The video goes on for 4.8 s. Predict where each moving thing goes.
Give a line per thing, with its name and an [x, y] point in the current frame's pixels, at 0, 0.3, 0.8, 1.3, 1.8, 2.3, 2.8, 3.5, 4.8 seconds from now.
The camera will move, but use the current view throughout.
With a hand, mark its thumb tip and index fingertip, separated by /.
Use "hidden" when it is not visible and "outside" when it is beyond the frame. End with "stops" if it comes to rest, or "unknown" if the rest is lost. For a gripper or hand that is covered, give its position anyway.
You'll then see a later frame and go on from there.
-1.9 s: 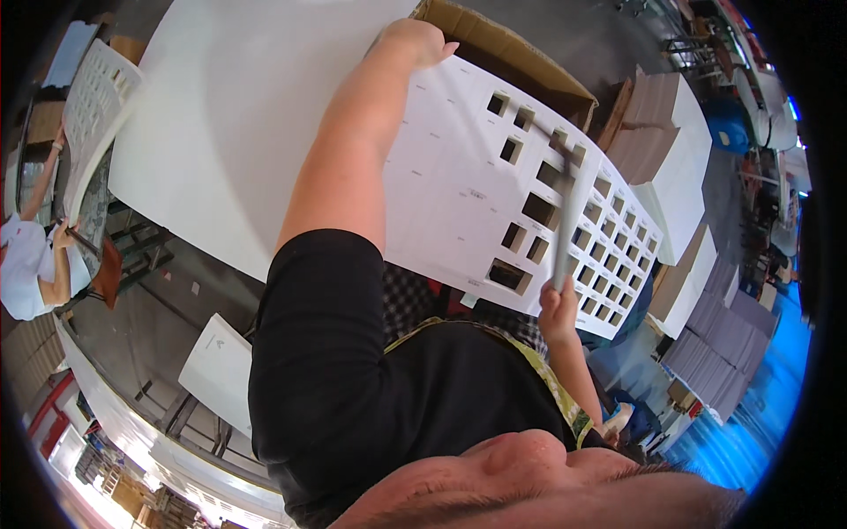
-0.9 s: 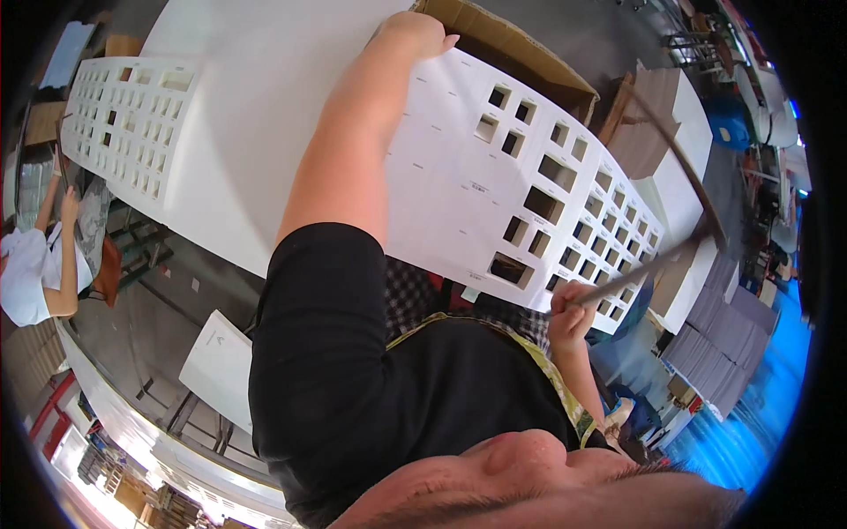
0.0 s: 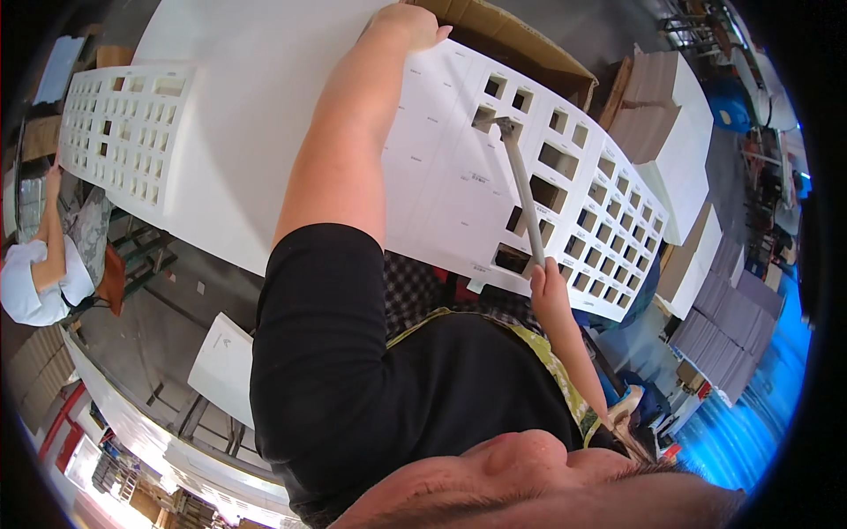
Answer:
white die-cut cardboard sheet stack: [539, 185] [541, 185] [539, 184] [539, 183] [539, 185] [538, 182] [538, 184] [537, 181] [528, 215]
L-shaped metal stripping hammer: [524, 192] [527, 203] [587, 228] [635, 354] [551, 251] [619, 346] [535, 266] [506, 253] [530, 235]
left hand: [449, 28]/[421, 38] [449, 28]/[420, 39] [447, 27]/[418, 38] [450, 25]/[420, 29] [450, 26]/[421, 28] [450, 24]/[421, 25] [451, 26]/[423, 26] [446, 24]/[418, 26] [429, 257]/[430, 228]
right hand: [538, 270]/[544, 272] [544, 270]/[548, 273] [553, 289]/[551, 290] [570, 323]/[566, 317] [554, 319]/[552, 317] [553, 341]/[549, 339] [543, 327]/[547, 326] [535, 323]/[542, 321] [542, 310]/[544, 305]

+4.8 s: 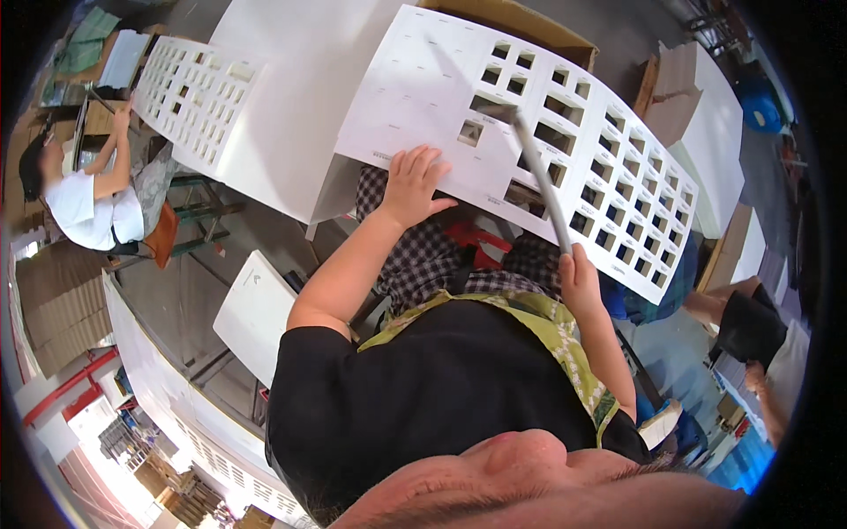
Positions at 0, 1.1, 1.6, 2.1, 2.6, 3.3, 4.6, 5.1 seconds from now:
white die-cut cardboard sheet stack: [537, 157] [539, 155] [541, 156] [538, 155] [539, 154] [541, 151] [542, 144] [545, 133]
L-shaped metal stripping hammer: [544, 181] [558, 197] [548, 201] [541, 203] [586, 202] [567, 196] [495, 86] [488, 63]
left hand: [450, 200]/[447, 166] [478, 160]/[478, 128] [480, 171]/[470, 138] [469, 154]/[469, 144] [470, 152]/[469, 147] [470, 152]/[469, 147] [407, 163]/[415, 159] [410, 149]/[411, 144]
right hand: [562, 258]/[565, 257] [573, 268]/[576, 275] [565, 269]/[570, 274] [560, 273]/[563, 273] [568, 277]/[571, 277] [565, 273]/[569, 275] [536, 138]/[545, 135] [527, 120]/[536, 117]

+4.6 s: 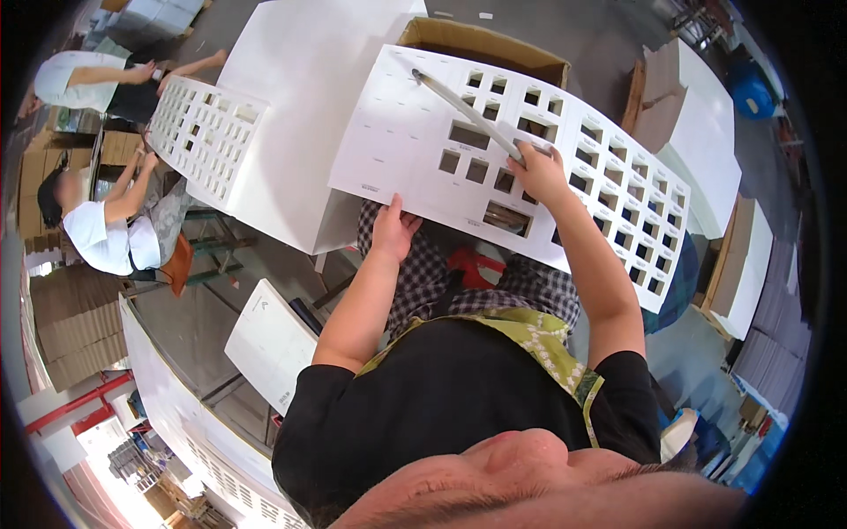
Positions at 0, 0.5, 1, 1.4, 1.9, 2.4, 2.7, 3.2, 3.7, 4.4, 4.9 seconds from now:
white die-cut cardboard sheet stack: [520, 165] [523, 154] [531, 133] [529, 134] [529, 133] [531, 139] [533, 138] [529, 137] [528, 139] [526, 143] [524, 148]
L-shaped metal stripping hammer: [470, 115] [462, 94] [483, 69] [485, 70] [513, 71] [508, 193] [596, 209] [537, 184] [534, 173] [537, 113] [491, 82]
left hand: [395, 195]/[403, 191] [397, 182]/[399, 178] [401, 145]/[404, 143] [402, 146]/[409, 146] [394, 136]/[404, 131] [397, 133]/[400, 129] [399, 132]/[400, 129] [401, 132]/[401, 130] [436, 150]/[438, 130] [452, 140]/[455, 137] [453, 138]/[455, 135]
right hand: [513, 160]/[523, 156] [503, 145]/[513, 140] [511, 125]/[519, 125] [509, 124]/[518, 122] [531, 136]/[546, 138] [545, 253]/[551, 256] [557, 254]/[558, 255] [556, 260]/[555, 264] [554, 242]/[555, 250] [557, 182]/[555, 190] [504, 150]/[517, 148]

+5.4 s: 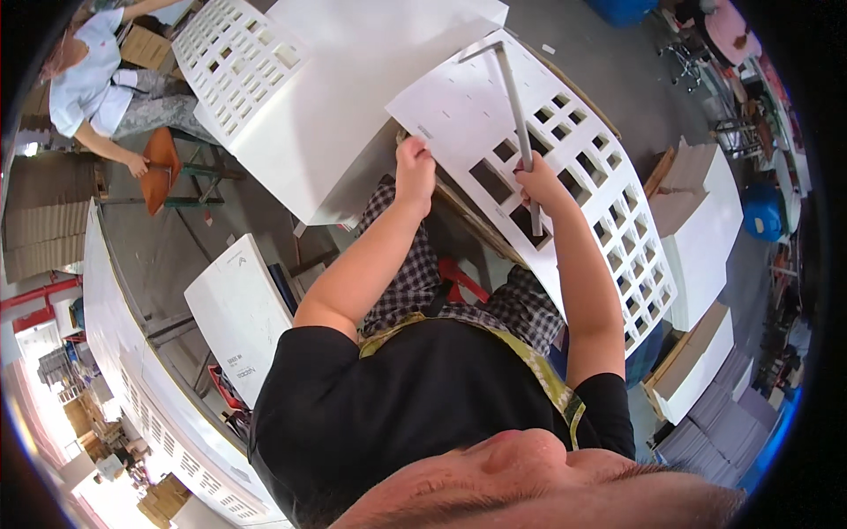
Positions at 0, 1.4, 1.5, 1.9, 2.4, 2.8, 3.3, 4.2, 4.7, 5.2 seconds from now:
L-shaped metal stripping hammer: [517, 112] [516, 107] [517, 106] [507, 110] [549, 156] [524, 169] [566, 158] [506, 180] [541, 149] [608, 156]
left hand: [449, 156]/[444, 136] [461, 142]/[486, 143] [448, 144]/[473, 139] [429, 132]/[434, 127] [435, 130]/[442, 131] [434, 128]/[438, 131] stops
right hand: [517, 175]/[522, 168] [518, 170]/[520, 160] [517, 170]/[519, 160] [511, 172]/[513, 167] [557, 231]/[560, 230] [543, 240]/[546, 238] [552, 239]/[556, 238] [527, 237]/[535, 241] [551, 215]/[556, 223] [562, 217]/[565, 223]

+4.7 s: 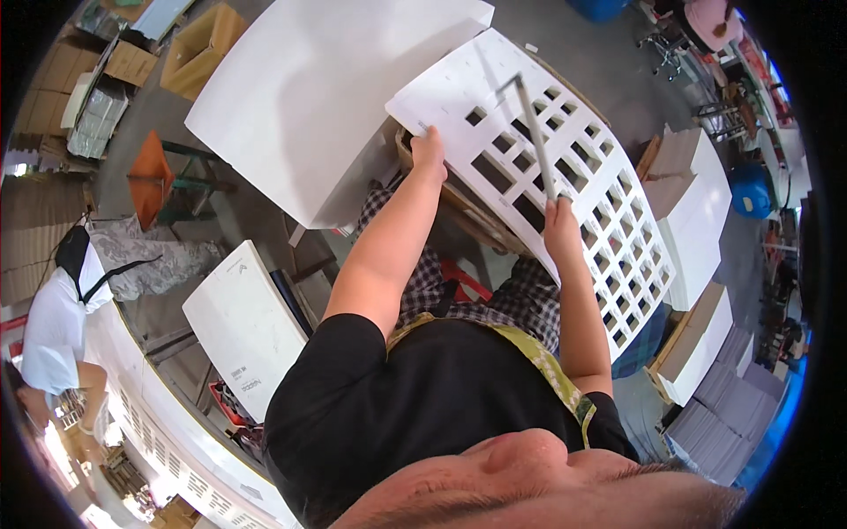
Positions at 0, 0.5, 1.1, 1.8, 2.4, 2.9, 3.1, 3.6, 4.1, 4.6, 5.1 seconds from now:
L-shaped metal stripping hammer: [537, 139] [601, 140] [537, 128] [587, 119] [569, 110] [575, 109] [597, 117] [560, 115] [555, 115] [583, 111] [610, 113]
left hand: [432, 124]/[432, 130] [432, 126]/[428, 133] [431, 126]/[431, 133] [431, 126]/[431, 133] [432, 125]/[430, 133] [431, 127]/[432, 132] [430, 131]/[419, 120] [491, 135]/[490, 108] [426, 68]/[413, 68] [429, 71]/[420, 82] [430, 70]/[421, 82]
right hand: [551, 201]/[556, 209] [562, 202]/[566, 208] [553, 199]/[559, 205] [567, 176]/[568, 182] [566, 175]/[569, 186] [572, 177]/[572, 180] [582, 182]/[578, 176] [571, 177]/[572, 180] [574, 177]/[574, 183] [581, 182]/[576, 184] [581, 180]/[580, 186]

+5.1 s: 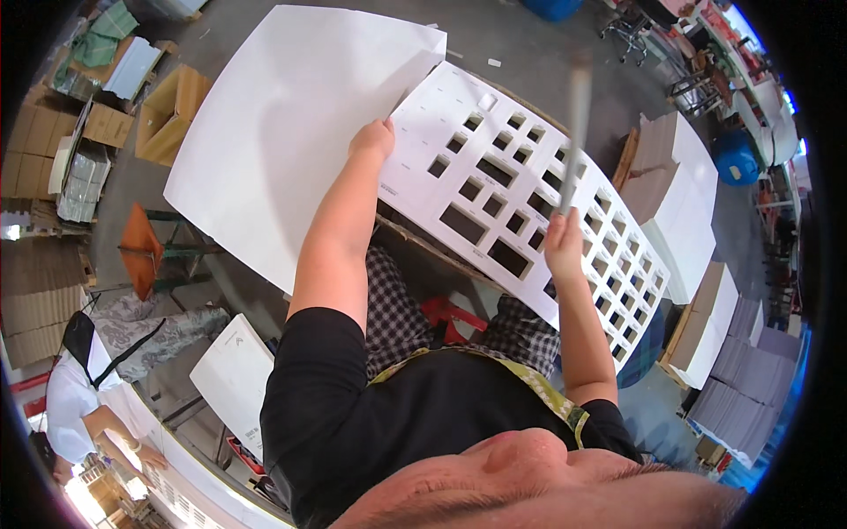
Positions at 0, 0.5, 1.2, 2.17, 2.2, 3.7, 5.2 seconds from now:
L-shaped metal stripping hammer: [577, 135] [522, 148] [546, 111] [511, 117] [526, 112] [558, 96] [435, 55]
left hand: [386, 119]/[381, 131] [389, 119]/[384, 129] [387, 119]/[384, 130] [386, 122]/[381, 132] [386, 121]/[382, 132] [374, 133]/[370, 144] [380, 139]/[375, 153]
right hand: [554, 213]/[554, 219] [541, 209]/[544, 220] [544, 194]/[544, 202] [527, 186]/[531, 195] [529, 188]/[532, 196] [544, 166]/[551, 175] [468, 87]/[468, 86]

